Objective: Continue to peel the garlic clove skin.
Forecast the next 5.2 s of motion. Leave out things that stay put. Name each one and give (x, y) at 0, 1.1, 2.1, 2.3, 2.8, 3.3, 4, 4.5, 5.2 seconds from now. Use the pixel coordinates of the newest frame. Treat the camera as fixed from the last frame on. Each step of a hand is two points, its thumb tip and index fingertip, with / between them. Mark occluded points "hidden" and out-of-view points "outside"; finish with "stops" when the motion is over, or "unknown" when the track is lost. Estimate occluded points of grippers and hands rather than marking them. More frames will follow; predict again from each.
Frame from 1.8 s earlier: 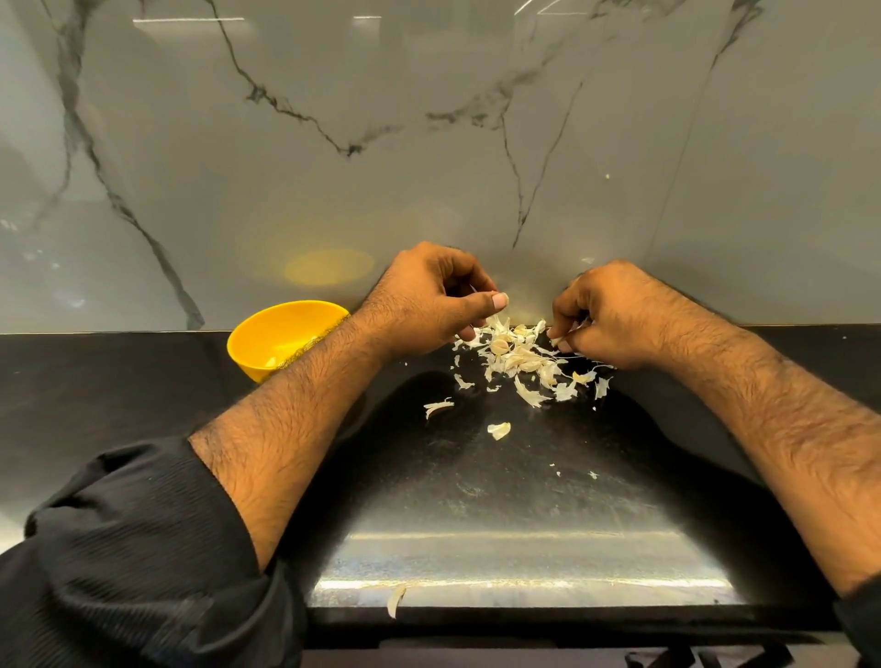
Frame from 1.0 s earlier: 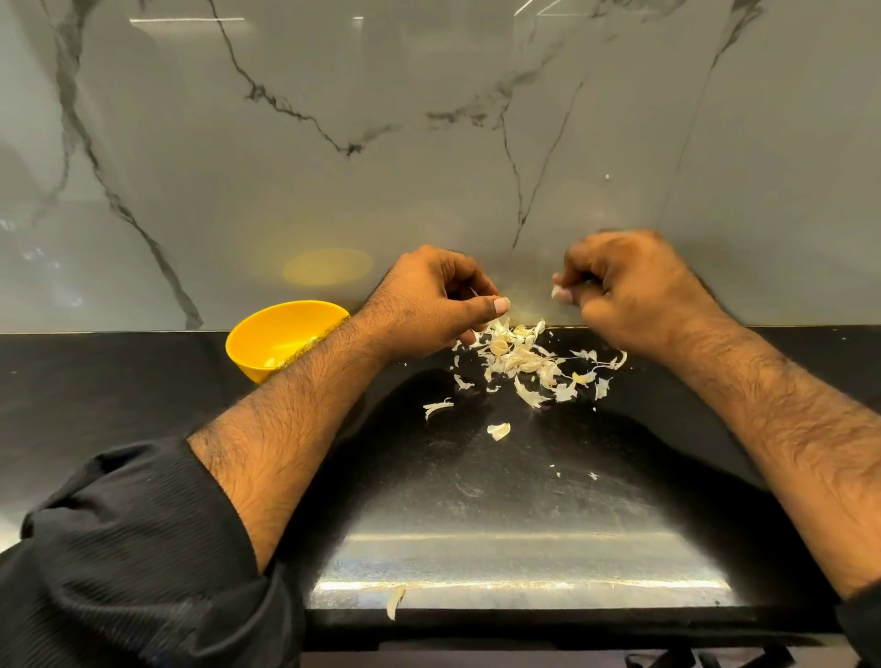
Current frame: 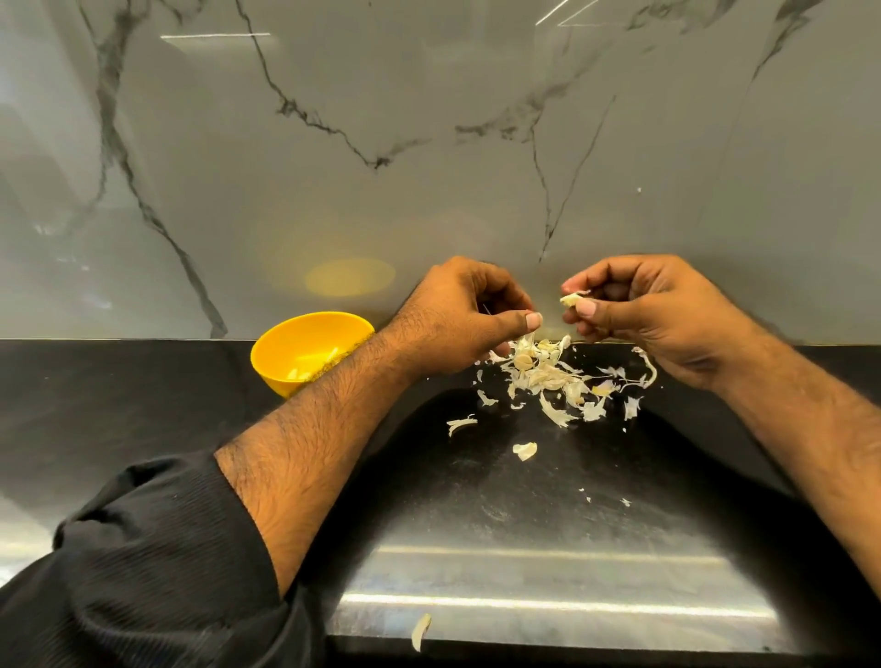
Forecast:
garlic clove: (571, 299) (541, 311) (559, 287) (561, 281) (557, 292) (553, 295) (540, 293) (549, 289) (607, 233)
left hand: (533, 316)/(525, 313) (523, 309)/(528, 316) (535, 318)/(506, 319) (537, 301)/(534, 293) (532, 302)/(533, 303) (527, 301)/(533, 304) (524, 297)/(528, 310) (531, 294)/(540, 310) (508, 294)/(513, 316)
right hand: (579, 315)/(567, 298) (556, 315)/(551, 306) (581, 295)/(569, 280) (585, 288)/(572, 276) (578, 296)/(561, 284) (578, 302)/(561, 293) (551, 295)/(546, 284) (545, 307)/(540, 282) (608, 249)/(594, 227)

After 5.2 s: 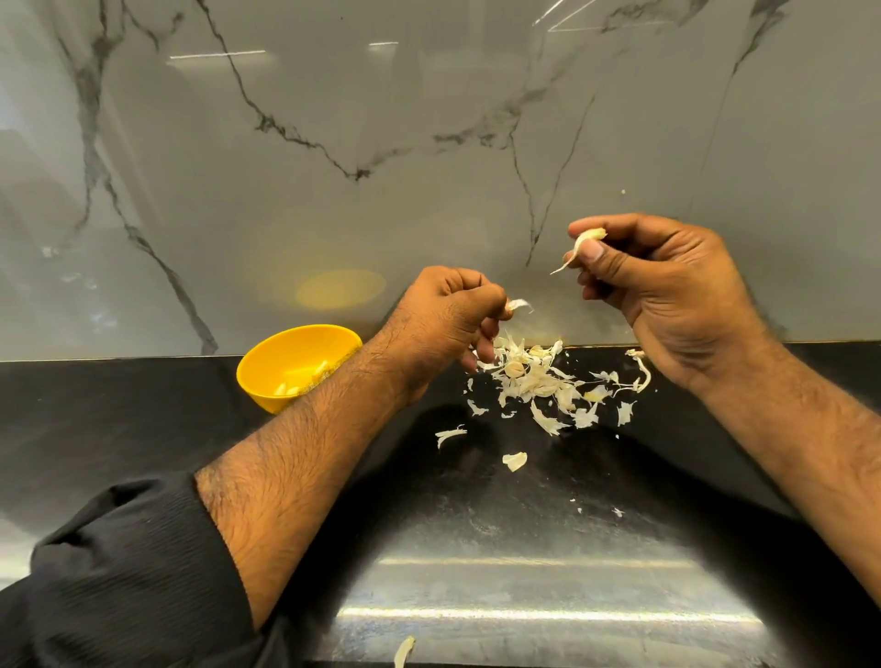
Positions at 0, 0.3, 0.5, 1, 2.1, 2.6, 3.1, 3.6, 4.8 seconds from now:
garlic clove: (591, 237) (566, 263) (560, 268) (546, 290) (528, 299) (533, 303) (534, 300) (535, 292) (504, 261)
left hand: (494, 301)/(499, 323) (514, 328)/(488, 304) (506, 294)/(490, 300) (519, 283)/(519, 308) (519, 317)/(512, 310) (518, 317)/(516, 312) (518, 308)/(515, 314) (511, 300)/(516, 321) (499, 281)/(500, 265)
right hand: (592, 253)/(578, 231) (572, 276)/(563, 250) (566, 282)/(559, 259) (553, 300)/(546, 279) (545, 312)/(537, 306) (545, 311)/(535, 307) (542, 311)/(537, 310) (543, 305)/(538, 308) (541, 335)/(547, 341)

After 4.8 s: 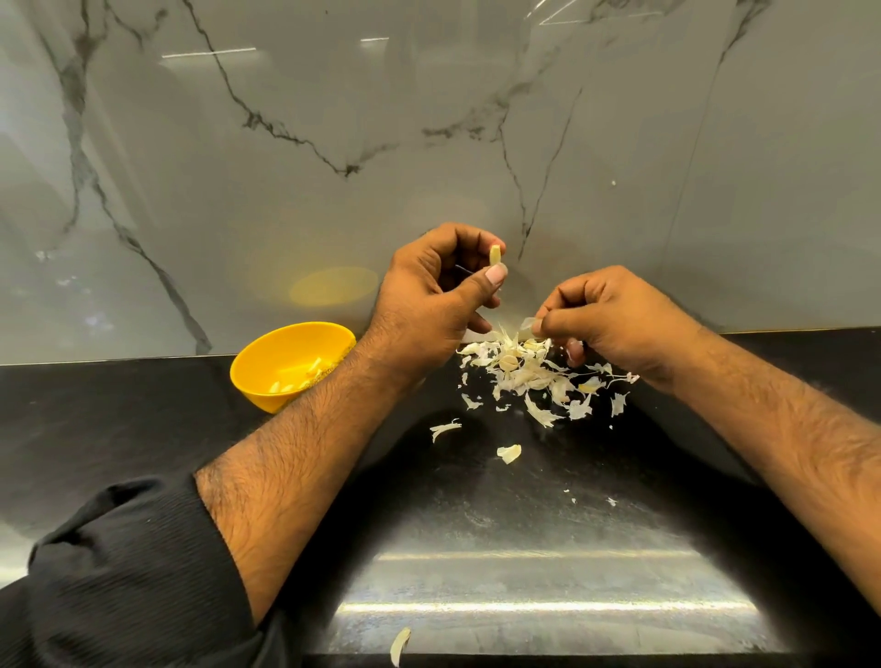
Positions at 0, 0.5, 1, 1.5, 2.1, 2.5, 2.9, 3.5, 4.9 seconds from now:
garlic clove: (496, 255) (507, 271) (511, 276) (521, 289) (521, 291) (523, 290) (525, 287) (510, 273) (530, 287)
left hand: (491, 274)/(492, 258) (494, 291)/(502, 269) (499, 294)/(502, 278) (505, 306)/(508, 287) (500, 304)/(507, 286) (503, 300)/(508, 284) (508, 304)/(511, 291) (497, 297)/(509, 287) (505, 308)/(499, 279)
right hand: (534, 328)/(540, 334) (544, 342)/(564, 327) (536, 310)/(529, 306) (542, 294)/(532, 297) (545, 291)/(530, 302) (544, 291)/(531, 299) (542, 286)/(532, 296) (533, 311)/(541, 319) (540, 294)/(516, 294)

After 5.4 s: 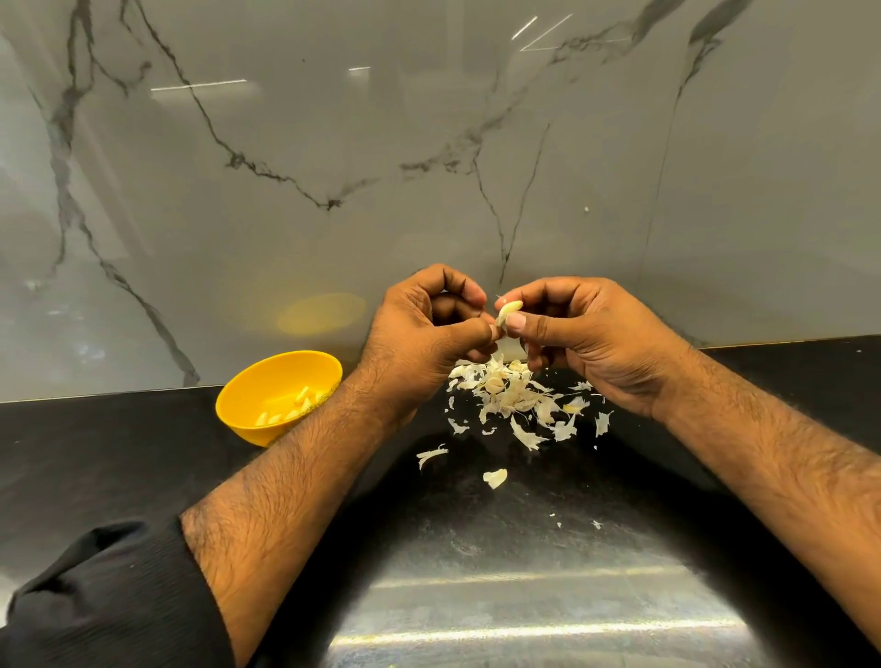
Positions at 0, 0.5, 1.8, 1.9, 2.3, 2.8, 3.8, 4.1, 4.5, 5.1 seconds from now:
left hand: (488, 332)/(477, 308) (481, 327)/(470, 300) (507, 336)/(496, 305) (508, 336)/(490, 294) (509, 329)/(492, 300) (498, 316)/(491, 311) (478, 311)/(483, 312) (488, 311)/(484, 312) (479, 311)/(486, 313) (481, 320)/(488, 309)
right hand: (517, 323)/(502, 312) (518, 316)/(504, 321) (518, 315)/(514, 295) (520, 314)/(518, 291) (518, 320)/(511, 303) (510, 303)/(504, 312) (513, 302)/(508, 320) (510, 314)/(504, 326) (522, 309)/(511, 314) (517, 327)/(532, 327)

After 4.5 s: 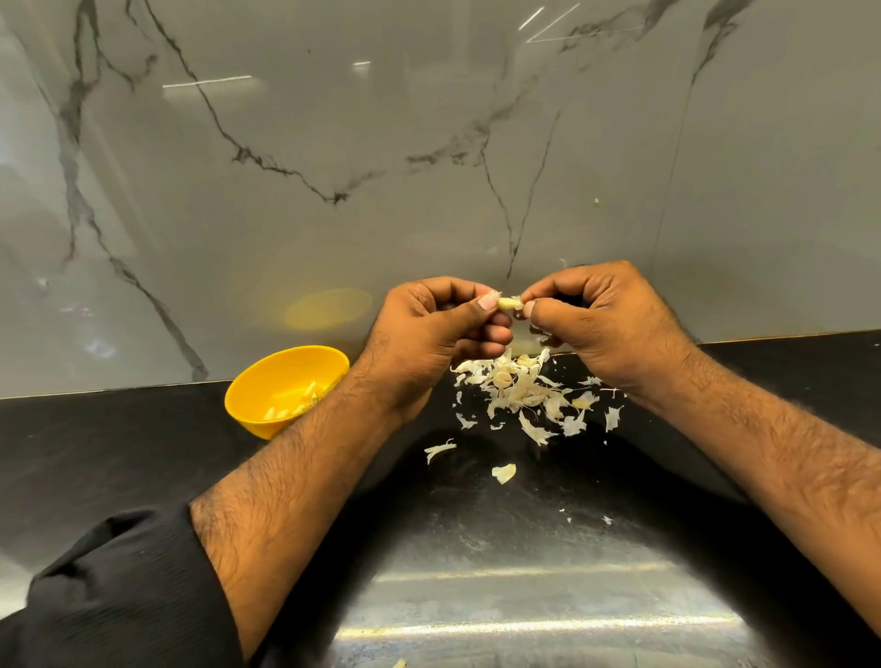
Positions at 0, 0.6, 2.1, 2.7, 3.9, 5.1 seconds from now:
garlic clove: (509, 303) (509, 311) (512, 336) (505, 319) (515, 313) (510, 314)
left hand: (487, 305)/(494, 307) (489, 315)/(496, 303) (500, 337)/(498, 324) (494, 324)/(488, 309) stops
right hand: (530, 303)/(519, 308) (525, 321)/(540, 321) (518, 325)/(520, 337) (513, 337)/(504, 312) (527, 330)/(526, 312) (529, 318)/(520, 307)

